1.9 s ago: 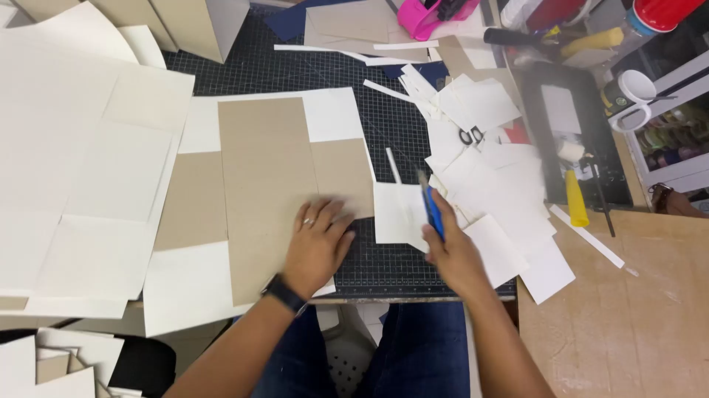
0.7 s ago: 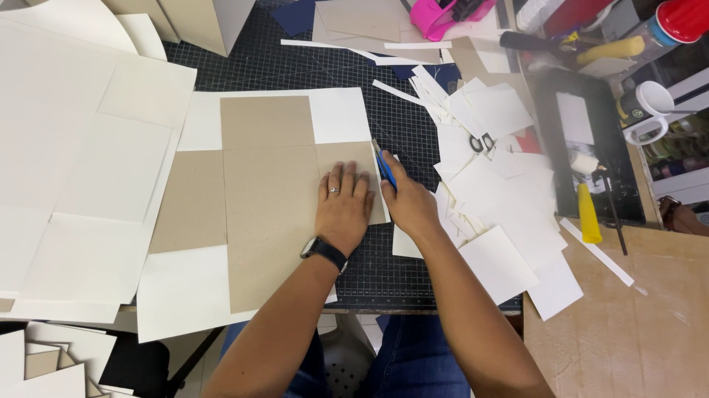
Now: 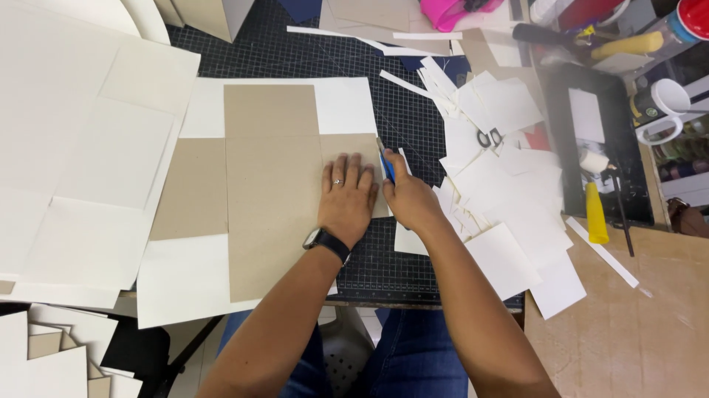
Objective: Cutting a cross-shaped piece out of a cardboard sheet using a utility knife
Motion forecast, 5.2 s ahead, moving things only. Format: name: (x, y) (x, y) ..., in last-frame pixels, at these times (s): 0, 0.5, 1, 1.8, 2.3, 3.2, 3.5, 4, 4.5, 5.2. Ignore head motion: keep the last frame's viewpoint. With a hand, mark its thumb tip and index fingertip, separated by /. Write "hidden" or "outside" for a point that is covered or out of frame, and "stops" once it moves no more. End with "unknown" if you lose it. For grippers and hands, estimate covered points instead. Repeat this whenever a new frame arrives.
blue utility knife: (387, 165) (394, 204) (401, 235) (432, 246) (465, 222) (327, 238) (325, 236) (336, 254) (349, 276) (383, 294)
cross-shaped brown cardboard with white backing: (274, 184) (273, 184) (272, 183) (277, 185) (312, 164) (324, 152) stops
thin white paper strip: hidden (382, 162) (382, 162) (410, 172) hidden hidden hidden hidden hidden hidden
left hand: (377, 188)/(370, 169) (374, 188)/(368, 168) (374, 187)/(368, 168) (289, 275)/(275, 252) (348, 261)/(338, 241) (303, 213)/(301, 199) (303, 214)/(299, 200) (297, 212)/(298, 200) (296, 212)/(297, 200) (277, 186)/(271, 176)
right hand: (387, 184)/(386, 158) (395, 224)/(393, 199) (402, 257)/(399, 229) (428, 266)/(434, 234) (457, 239)/(470, 208) (332, 260)/(328, 225) (332, 255)/(326, 224) (344, 280)/(339, 246) (358, 304)/(351, 269) (381, 317)/(385, 273)

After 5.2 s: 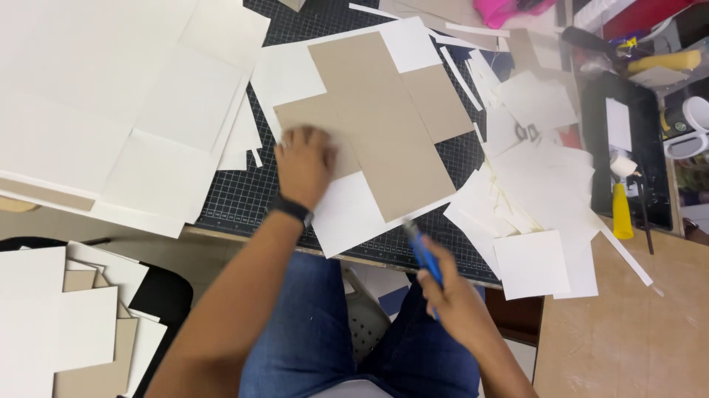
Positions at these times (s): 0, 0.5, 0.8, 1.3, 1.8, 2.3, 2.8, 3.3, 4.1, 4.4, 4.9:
blue utility knife: (424, 256) (438, 227) (443, 228) (440, 161) (374, 190) (372, 187) (371, 203) (377, 242) (413, 232) (485, 218) (417, 107)
cross-shaped brown cardboard with white backing: (380, 123) (383, 117) (382, 127) (330, 112) (307, 120) (309, 119) (308, 117) (309, 119) (307, 119) (311, 118) (306, 127)
white square paper offcut: hidden hidden hidden hidden hidden hidden hidden (397, 188) (403, 189) (462, 175) (462, 175)
left hand: (331, 149)/(326, 139) (307, 65)/(291, 37) (301, 67)/(293, 51) (212, 140)/(197, 144) (353, 189)/(353, 175) (355, 186)/(353, 175) (355, 185)/(351, 173) (352, 182)/(351, 172) (349, 188)/(359, 175) (356, 186)/(362, 180) (388, 133)/(390, 117)
right hand: (421, 276)/(426, 239) (446, 219)/(459, 201) (453, 218)/(468, 204) (442, 155)/(462, 139) (373, 212)/(377, 180) (372, 204)/(375, 177) (374, 225)/(373, 199) (377, 265)/(380, 233) (410, 253)/(412, 219) (479, 232)/(482, 206) (417, 122)/(422, 96)

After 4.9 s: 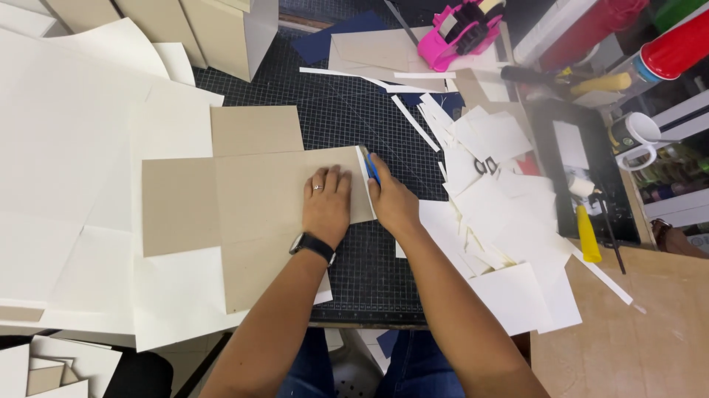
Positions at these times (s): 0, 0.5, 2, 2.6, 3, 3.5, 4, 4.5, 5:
blue utility knife: (370, 166) (363, 163) (381, 232) (398, 217) (433, 216) (361, 273) (330, 269) (320, 254) (339, 274)
cross-shaped brown cardboard with white backing: (265, 196) (262, 195) (264, 191) (266, 190) (262, 198) (309, 186) (310, 183) stops
thin white paper strip: hidden hidden (367, 177) (367, 177) (425, 182) stops
left hand: (347, 191)/(348, 175) (346, 191)/(347, 175) (345, 189)/(347, 173) (335, 208)/(333, 192) (262, 293)/(250, 273) (344, 267)/(343, 247) (300, 250)/(296, 233) stops
right hand: (372, 181)/(373, 155) (365, 180)/(363, 158) (384, 253)/(381, 229) (395, 235)/(397, 208) (425, 231)/(430, 209) (357, 292)/(361, 254) (332, 288)/(327, 252) (334, 282)/(325, 252) (355, 306)/(345, 273)

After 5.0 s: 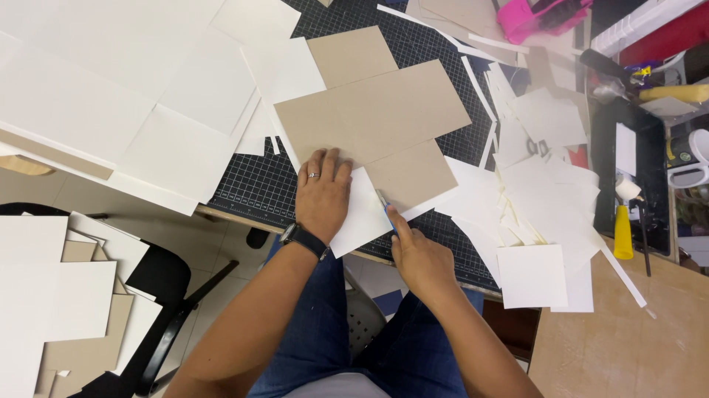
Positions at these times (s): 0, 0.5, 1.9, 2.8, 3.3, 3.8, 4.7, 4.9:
blue utility knife: (388, 209) (400, 233) (468, 150) (488, 169) (408, 178) (390, 187) (388, 224) (390, 242)
cross-shaped brown cardboard with white backing: (376, 115) (377, 114) (378, 111) (403, 124) (327, 116) stops
left hand: (348, 180)/(348, 165) (348, 181)/(348, 165) (318, 187)/(306, 164) (322, 63)/(318, 58) (323, 157)/(326, 137) (363, 182)/(365, 167) stops
right hand: (398, 241)/(393, 210) (412, 267)/(406, 235) (470, 143)/(490, 126) (492, 163)/(517, 150) (405, 194)/(414, 166) (389, 205)/(391, 175) (390, 243)/(390, 216) (391, 264)/(390, 234)

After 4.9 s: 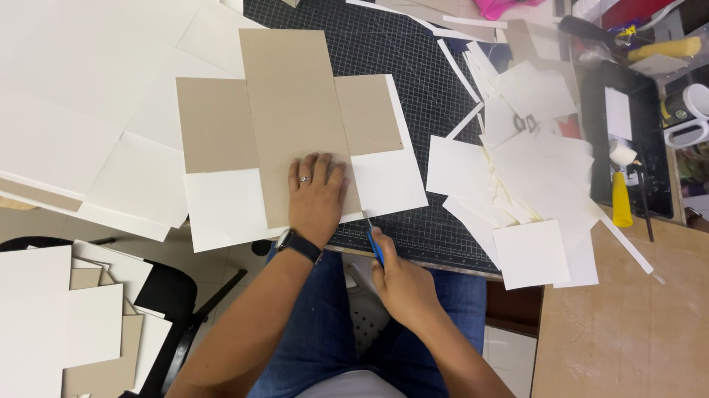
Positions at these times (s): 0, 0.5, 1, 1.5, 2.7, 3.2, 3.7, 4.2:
blue utility knife: (374, 241) (401, 228) (474, 210) (421, 140) (403, 136) (410, 176) (418, 208) (445, 190)
cross-shaped brown cardboard with white backing: (297, 119) (298, 120) (294, 128) (295, 145) (294, 144) (293, 141) (294, 142) (301, 138)
white square paper offcut: (389, 181) (401, 187) (468, 175) stops
thin white paper strip: hidden hidden hidden hidden hidden (399, 134) (412, 134) (432, 121)
left hand: (346, 182)/(342, 168) (346, 179)/(343, 161) (375, 103)/(370, 80) (386, 142)/(381, 120) (386, 145)/(379, 125) (385, 145)/(379, 125) (386, 145)/(380, 126) (353, 165)/(356, 145)
right hand: (377, 263)/(374, 233) (401, 249)/(402, 221) (467, 223)/(472, 198) (419, 157)/(427, 126) (406, 156)/(403, 131) (413, 195)/(410, 169) (419, 228)/(416, 199) (440, 210)/(442, 179)

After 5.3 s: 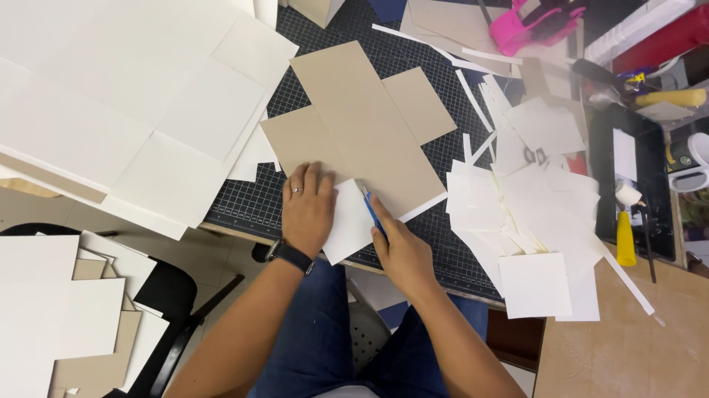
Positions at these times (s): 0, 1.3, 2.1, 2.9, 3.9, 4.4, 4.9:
blue utility knife: (372, 211) (374, 210) (399, 252) (410, 249) (399, 234) (552, 252) (447, 236)
cross-shaped brown cardboard with white backing: (367, 126) (362, 125) (367, 127) (368, 136) (368, 136) (370, 144) (373, 149)
white square paper offcut: (346, 221) (346, 221) (346, 221) (342, 219) (355, 265) (490, 238) (511, 234)
left hand: (334, 192)/(332, 175) (328, 185)/(330, 178) (327, 187)/(331, 173) (336, 251)/(333, 252) (329, 281)/(340, 269) (319, 170)/(318, 147) (329, 148)/(303, 122)
right hand: (374, 232)/(375, 196) (387, 247)/(381, 214) (411, 290)/(405, 253) (406, 272)/(409, 233) (386, 244)/(406, 210) (513, 244)/(583, 243) (437, 234)/(472, 221)

